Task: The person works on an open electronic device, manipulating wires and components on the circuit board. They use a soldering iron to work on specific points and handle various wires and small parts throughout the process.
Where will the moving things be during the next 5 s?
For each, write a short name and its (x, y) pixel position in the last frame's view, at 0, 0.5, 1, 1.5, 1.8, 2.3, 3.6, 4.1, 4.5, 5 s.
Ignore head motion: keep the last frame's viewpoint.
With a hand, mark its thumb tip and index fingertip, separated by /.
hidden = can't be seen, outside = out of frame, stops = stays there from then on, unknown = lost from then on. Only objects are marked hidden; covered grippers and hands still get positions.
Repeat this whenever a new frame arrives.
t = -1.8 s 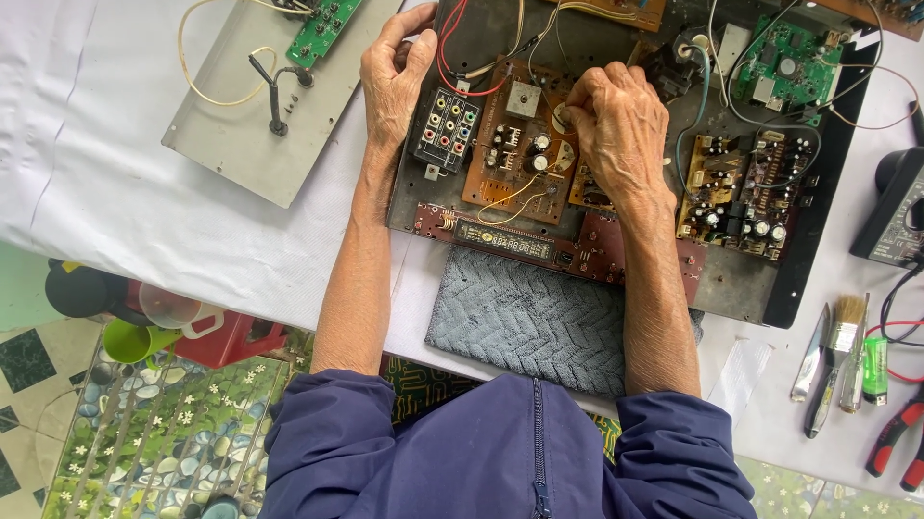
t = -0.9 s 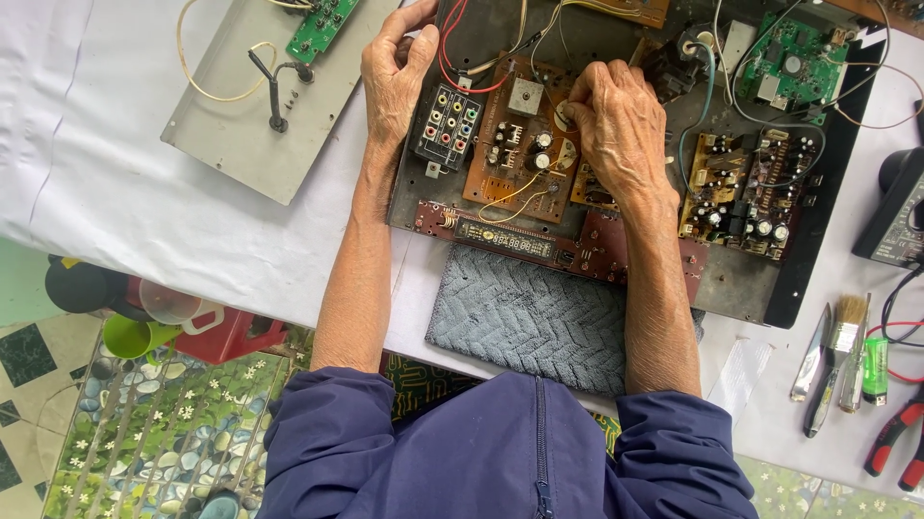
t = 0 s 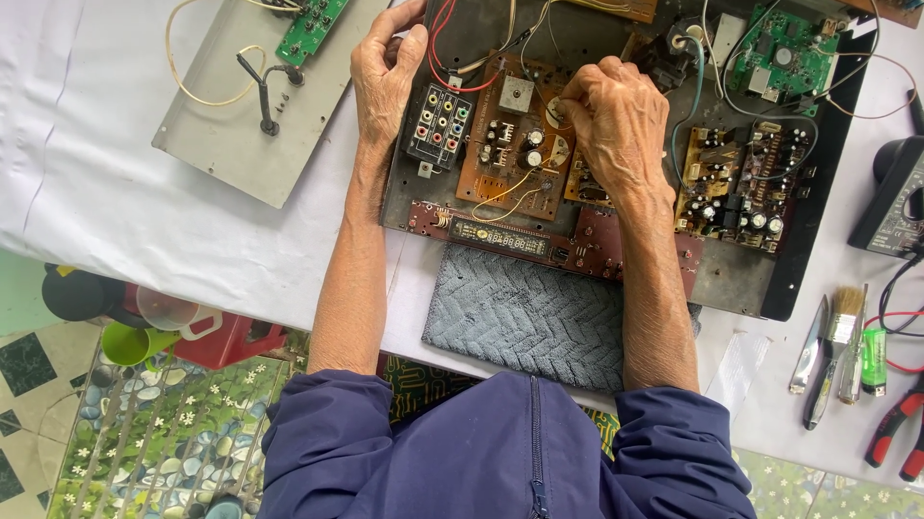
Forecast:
left hand: (418, 31)/(424, 1) (419, 31)/(426, 9) (420, 31)/(427, 9) (420, 30)/(425, 8) (421, 30)/(425, 6) (421, 30)/(429, 9) (420, 28)/(427, 20) stops

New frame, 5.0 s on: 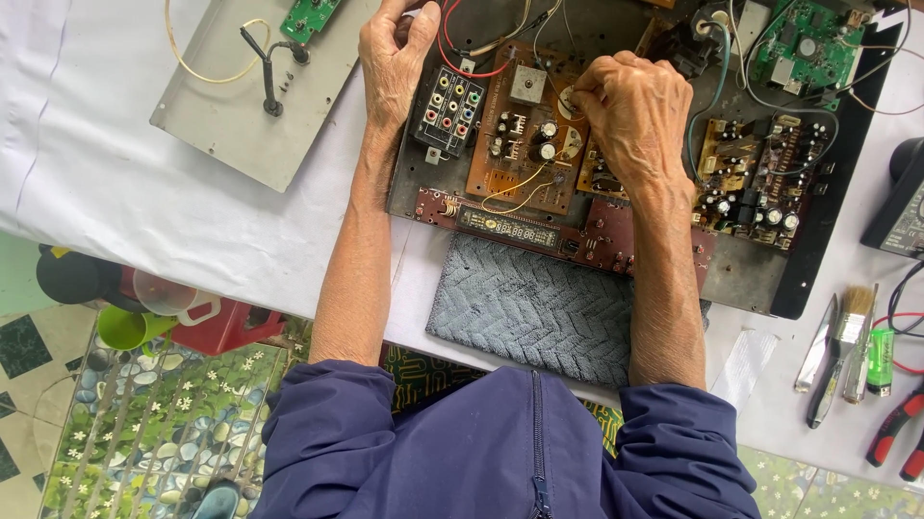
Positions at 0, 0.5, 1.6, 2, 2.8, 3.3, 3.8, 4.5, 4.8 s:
left hand: (432, 8)/outside (433, 8)/(441, 5) (434, 4)/(439, 10) (436, 2)/outside unknown
right hand: (579, 94)/(586, 97) (588, 96)/(592, 96) (591, 95)/(594, 91) (631, 72)/(637, 58) (737, 488)/(739, 481) (661, 460)/(659, 464) (736, 448)/(719, 450) (809, 325)/(834, 318) (795, 298)/(819, 290)

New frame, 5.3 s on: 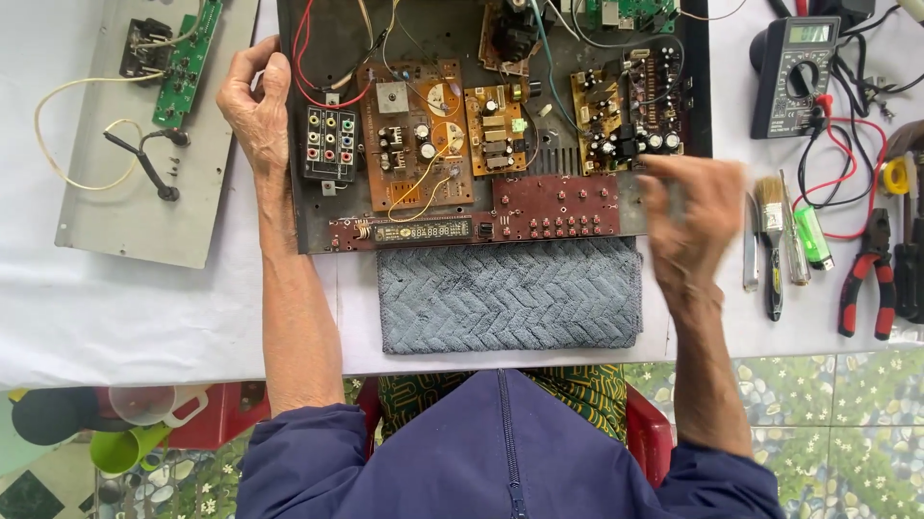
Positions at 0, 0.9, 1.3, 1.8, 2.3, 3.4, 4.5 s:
small yellow circuit board: (497, 130) (497, 130) (497, 130) (488, 127) (489, 128) (511, 95) (507, 105)
left hand: (276, 59)/(279, 41) (272, 54)/(279, 38) (273, 54)/(279, 38) (272, 55)/(276, 38) (272, 55)/(278, 39) (280, 70)/(265, 109) (275, 54)/(276, 85)
right hand: (643, 176)/(656, 161) (556, 90)/(551, 87) (510, 133)/(520, 113) (481, 145)/(489, 114) (496, 170)/(479, 99) (529, 111)/(505, 58) (530, 133)/(504, 76)

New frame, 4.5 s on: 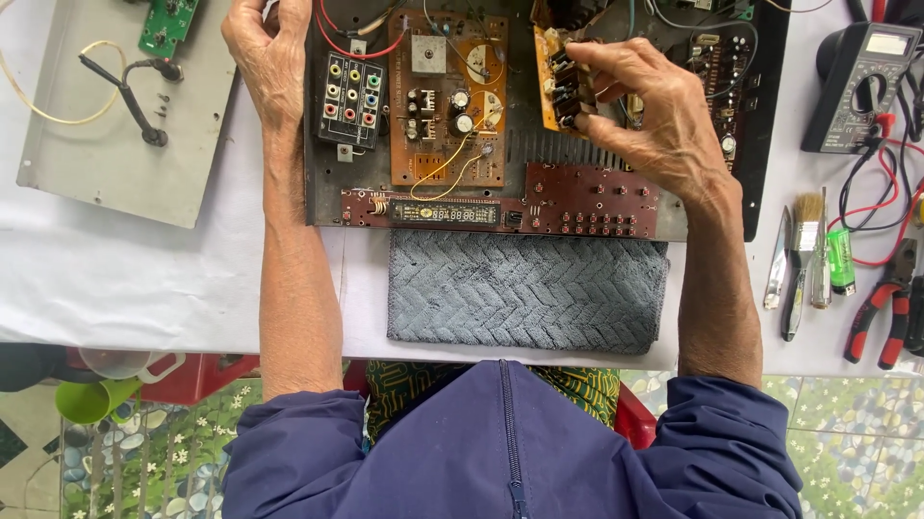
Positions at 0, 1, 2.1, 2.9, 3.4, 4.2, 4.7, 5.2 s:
small yellow circuit board: (564, 81) (543, 96) (503, 38) stops
thin wire with white connector: (577, 108) (577, 108) (577, 108) (545, 96) (553, 78) (558, 71) stops
left hand: outside/(295, 21) outside outside outside outside stops
right hand: (588, 118)/(573, 47) (559, 140)/(540, 70) (551, 89)/(556, 51) (550, 111)/(550, 94) (551, 111)/(557, 104) (548, 109)/(559, 108) (559, 99)/(562, 101) (565, 99)/(561, 100)

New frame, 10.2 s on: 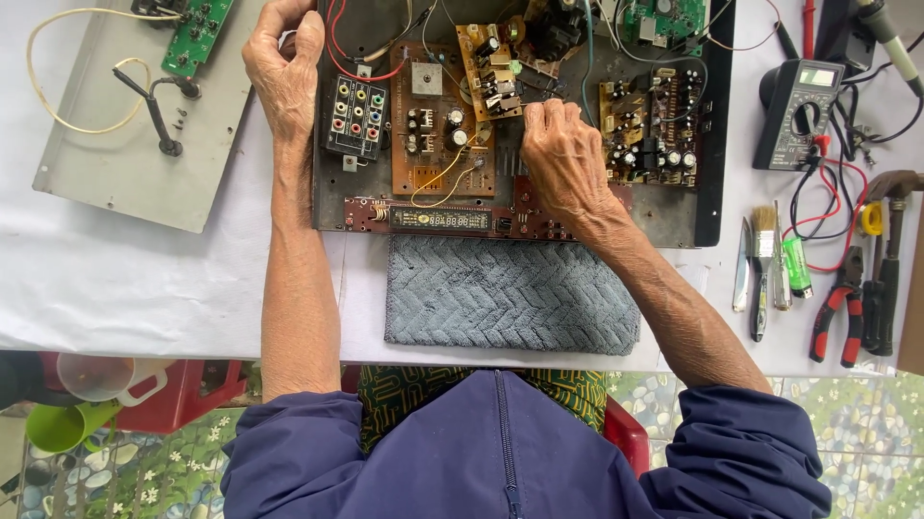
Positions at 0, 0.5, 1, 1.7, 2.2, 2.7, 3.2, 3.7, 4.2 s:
thin wire with white connector: (536, 104) (538, 104) (540, 103) (553, 123) (553, 123) (553, 123) (553, 123) (514, 61) (533, 88)
left hand: (312, 19)/(317, 4) (310, 20)/(317, 4) (310, 21)/(318, 9) (312, 19)/(316, 31) unknown
right hand: (556, 127)/(542, 128) (551, 126)/(542, 125) (549, 125)/(547, 125) (663, 253)/(669, 255) (690, 418)/(691, 407) (725, 400)/(730, 396) (639, 226)/(642, 224) (529, 71)/(522, 62) (548, 93)/(538, 85)

